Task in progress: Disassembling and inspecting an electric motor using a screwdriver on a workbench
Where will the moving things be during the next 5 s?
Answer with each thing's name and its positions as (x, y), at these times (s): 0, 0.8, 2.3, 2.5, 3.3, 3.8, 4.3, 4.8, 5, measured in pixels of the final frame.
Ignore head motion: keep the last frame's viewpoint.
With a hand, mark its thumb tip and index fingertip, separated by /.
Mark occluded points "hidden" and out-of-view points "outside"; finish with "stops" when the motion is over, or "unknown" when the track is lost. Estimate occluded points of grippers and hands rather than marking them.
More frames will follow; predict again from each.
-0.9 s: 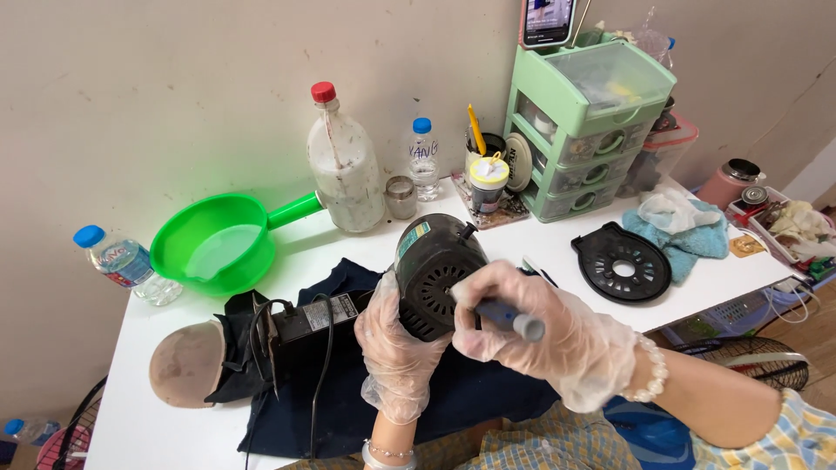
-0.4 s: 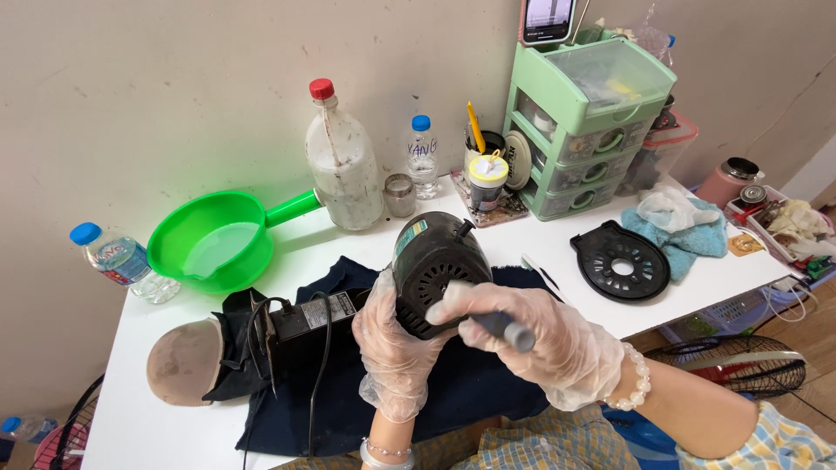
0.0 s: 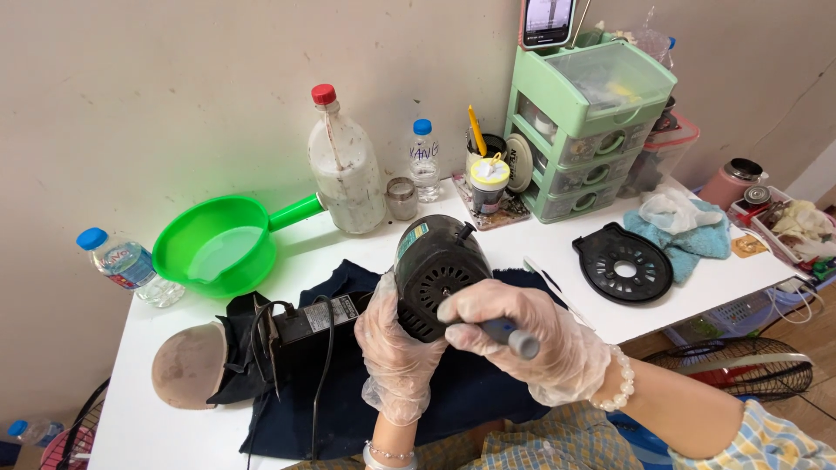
black electric fan motor: (438, 274) (437, 275) (444, 274) (446, 273) (450, 272) (454, 276) (470, 280) stops
blue and grey screwdriver: (496, 329) (477, 324) (507, 333) (506, 336) (516, 324) (523, 343) (561, 381) (559, 389) (558, 394)
left hand: (451, 314)/(390, 287) (451, 311)/(390, 288) (471, 324)/(391, 287) (472, 324)/(390, 288) (473, 322)/(391, 288) (457, 330)/(394, 293) (431, 300)/(430, 296) (487, 341)/(447, 302) (504, 376)/(466, 349)
right hand: (454, 338)/(458, 319) (463, 344)/(443, 294) (479, 338)/(474, 315) (493, 351)/(463, 331) (502, 338)/(479, 319) (502, 338)/(506, 313) (545, 380)/(560, 385) (556, 405)/(539, 400) (576, 430)/(534, 410)

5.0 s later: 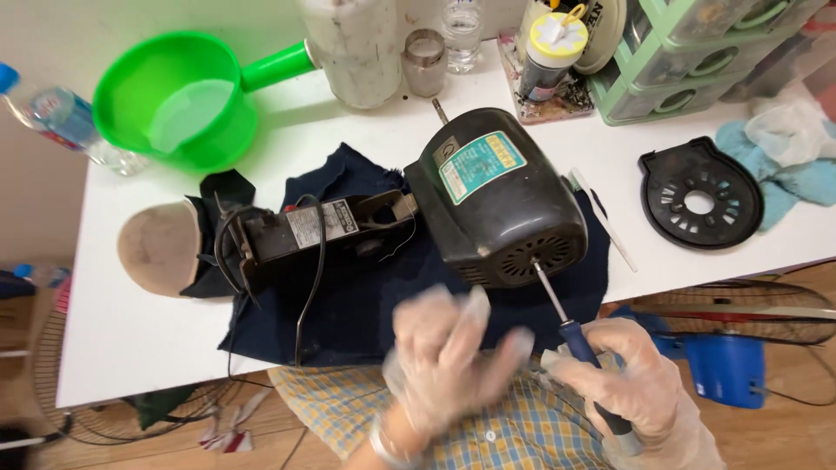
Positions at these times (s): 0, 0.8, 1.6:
blue and grey screwdriver: (580, 347) (674, 329) (644, 337)
left hand: (527, 335)/(485, 298) (540, 263)/(552, 254) (533, 260)/(560, 254)
right hand: (588, 384)/(550, 365) (673, 373)/(656, 359) (650, 353)/(640, 354)

